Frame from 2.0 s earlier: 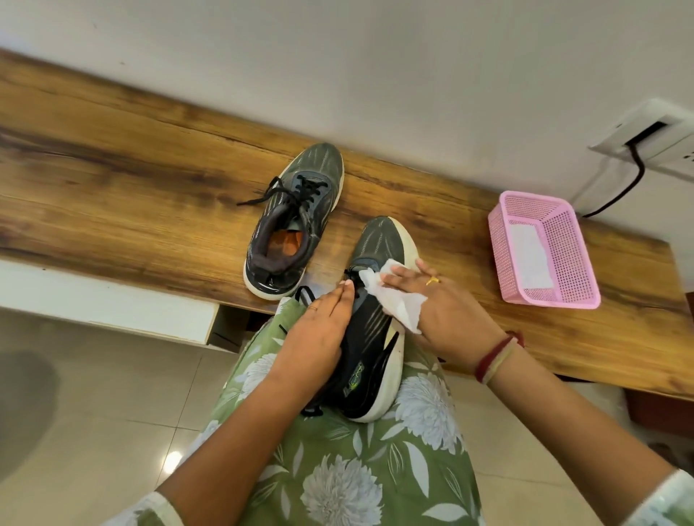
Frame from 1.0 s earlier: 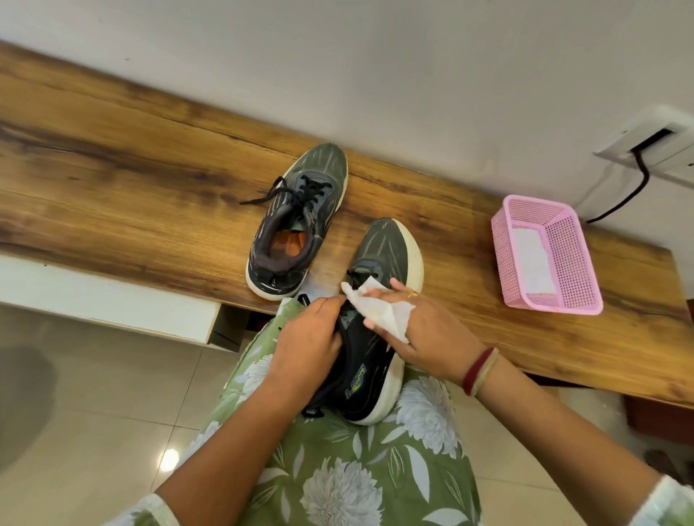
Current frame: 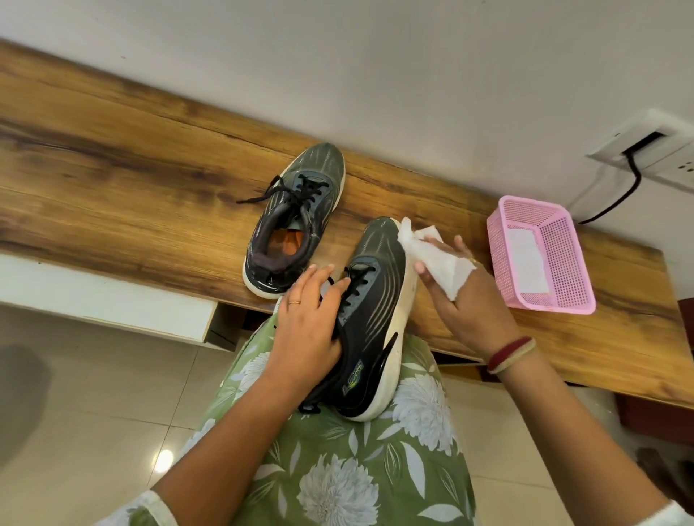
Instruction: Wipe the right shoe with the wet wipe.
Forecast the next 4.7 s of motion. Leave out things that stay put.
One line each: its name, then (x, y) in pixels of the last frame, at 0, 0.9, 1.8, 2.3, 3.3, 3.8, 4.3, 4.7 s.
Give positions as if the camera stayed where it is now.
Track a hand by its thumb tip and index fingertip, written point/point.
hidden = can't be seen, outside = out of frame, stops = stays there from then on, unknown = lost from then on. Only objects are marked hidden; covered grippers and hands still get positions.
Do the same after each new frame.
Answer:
white wet wipe: (436, 258) (390, 324) (399, 293) (399, 292) (456, 231) (401, 268) (397, 264) (402, 269)
left hand: (338, 328)/(342, 283) (337, 321)/(352, 279) (342, 321)/(355, 277) (341, 320)/(357, 272) (342, 318)/(357, 271) (347, 316)/(358, 269) (346, 315)/(358, 270) (346, 320)/(360, 275)
right hand: (415, 261)/(413, 242) (376, 337)/(371, 304) (387, 296)/(386, 281) (387, 301)/(386, 278) (455, 214)/(438, 213) (389, 276)/(387, 263) (383, 273)/(384, 260) (381, 268)/(390, 285)

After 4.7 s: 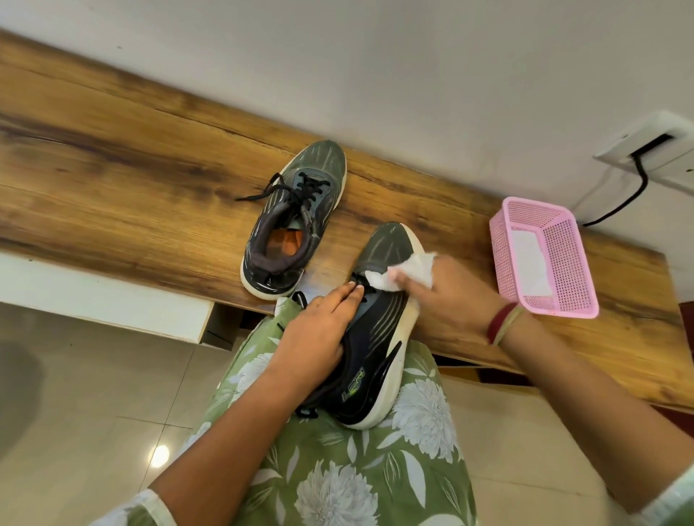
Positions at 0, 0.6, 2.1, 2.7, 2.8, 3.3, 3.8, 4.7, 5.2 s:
grey and black sneaker with white sole: (369, 329) (379, 300) (340, 323) (338, 335) (337, 331) stops
white wet wipe: (406, 272) (486, 263) (457, 308) (425, 363) (439, 348) (428, 344) (421, 361) (436, 349) (440, 342)
left hand: (346, 323)/(361, 277) (395, 262)/(444, 261) (410, 331)/(400, 289) (407, 348)/(392, 309) (398, 336)/(385, 301) (390, 321)/(381, 304) (390, 322)/(379, 305) (394, 327)/(374, 309) (393, 324)/(372, 305)
right hand: (384, 271)/(393, 288) (528, 244)/(480, 235) (462, 294)/(449, 290) (409, 359)/(403, 332) (425, 347)/(416, 324) (414, 338)/(408, 330) (408, 355)/(402, 338) (423, 345)/(418, 329) (421, 339)/(421, 323)

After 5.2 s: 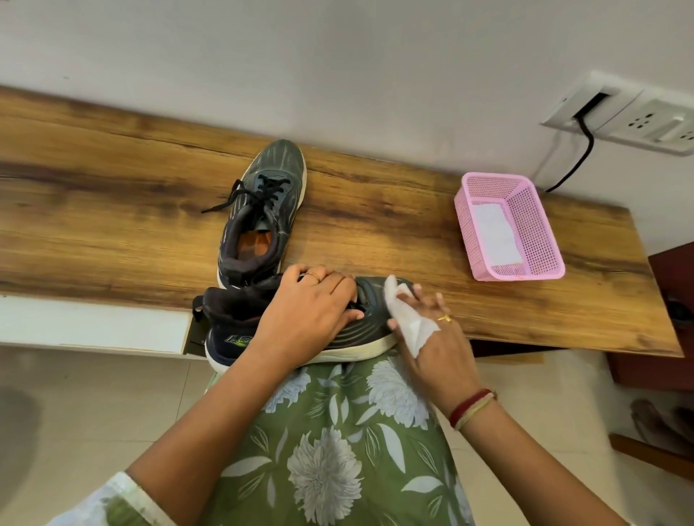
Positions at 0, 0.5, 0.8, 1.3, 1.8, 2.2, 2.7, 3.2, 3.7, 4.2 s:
white wet wipe: (409, 318) (409, 319) (408, 307) (397, 321) (399, 323) (400, 321) (444, 295) (408, 315) (412, 313) (404, 304)
right hand: (388, 317)/(392, 303) (388, 318)/(392, 300) (389, 305)/(390, 290) (379, 322)/(385, 297) (383, 323)/(386, 300) (389, 322)/(389, 294) (425, 287)/(415, 288) (392, 318)/(394, 296) (394, 320)/(390, 295) (388, 303)/(388, 280)

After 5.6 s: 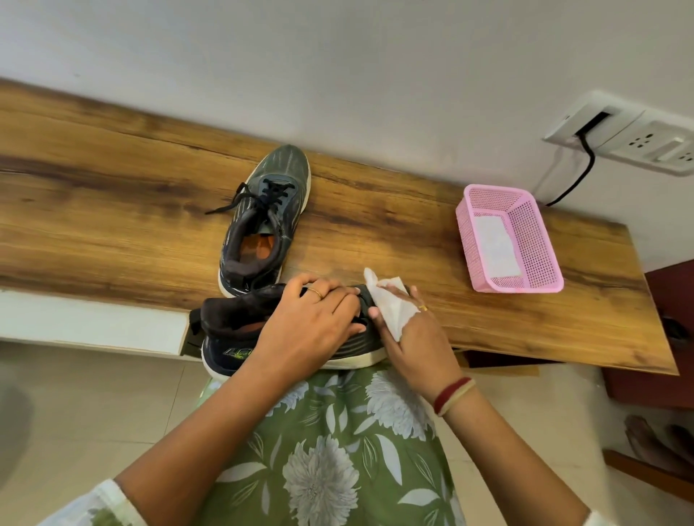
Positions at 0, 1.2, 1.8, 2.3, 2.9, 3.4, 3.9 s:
white wet wipe: (390, 303) (391, 305) (395, 299) (425, 308) (396, 296) (399, 309) (394, 308)
right hand: (370, 305)/(370, 289) (377, 313)/(378, 280) (375, 303)/(379, 282) (417, 295)/(403, 294) (384, 296)/(383, 280) (384, 316)/(386, 296) (380, 309)/(381, 297)

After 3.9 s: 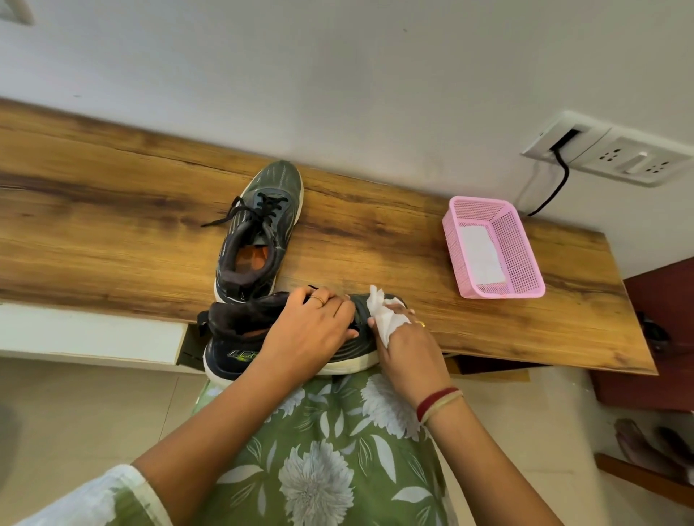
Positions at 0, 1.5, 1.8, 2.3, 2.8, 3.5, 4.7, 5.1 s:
grey and black sneaker with white sole: (304, 335) (305, 338) (301, 340) (299, 342) (298, 341) (315, 349) (322, 321) (316, 329)
white wet wipe: (385, 314) (387, 330) (397, 325) (397, 318) (416, 301) (408, 309) (440, 284) (399, 295)
left hand: (354, 327)/(337, 311) (355, 331)/(332, 316) (353, 333)/(331, 317) (353, 335)/(329, 321) (344, 345)/(334, 327) (327, 357)/(332, 323) (333, 325)/(356, 269) (337, 341)/(354, 282)
right hand: (371, 315)/(372, 304) (374, 334)/(376, 303) (384, 332)/(380, 304) (389, 319)/(388, 303) (411, 294)/(402, 282) (406, 305)/(399, 288) (464, 281)/(451, 271) (383, 296)/(395, 267)

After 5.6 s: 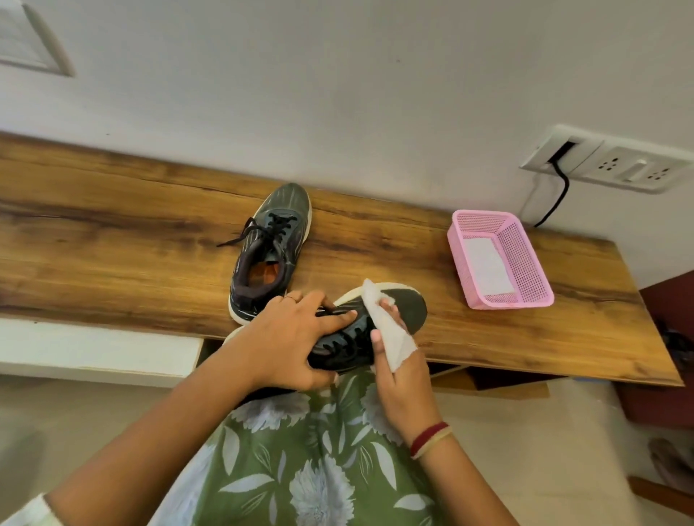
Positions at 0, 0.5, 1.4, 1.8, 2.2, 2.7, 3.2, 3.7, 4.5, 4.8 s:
white wet wipe: (388, 324) (425, 305) (390, 315) (410, 308) (403, 307) (425, 308) (430, 298) (402, 307) (409, 299) (377, 309)
left hand: (343, 372)/(356, 306) (342, 364)/(353, 304) (341, 361)/(352, 305) (344, 362)/(354, 299) (343, 356)/(358, 295) (347, 360)/(361, 297) (344, 355)/(362, 294) (346, 350)/(362, 290) (344, 354)/(360, 293) (344, 350)/(335, 310)
right hand: (372, 327)/(372, 298) (415, 305)/(425, 283) (380, 331)/(379, 292) (392, 309)/(388, 284) (393, 316)/(399, 281) (412, 310)/(422, 283) (415, 305)/(423, 281) (396, 325)/(399, 286) (394, 303)/(401, 271) (364, 311)/(354, 289)

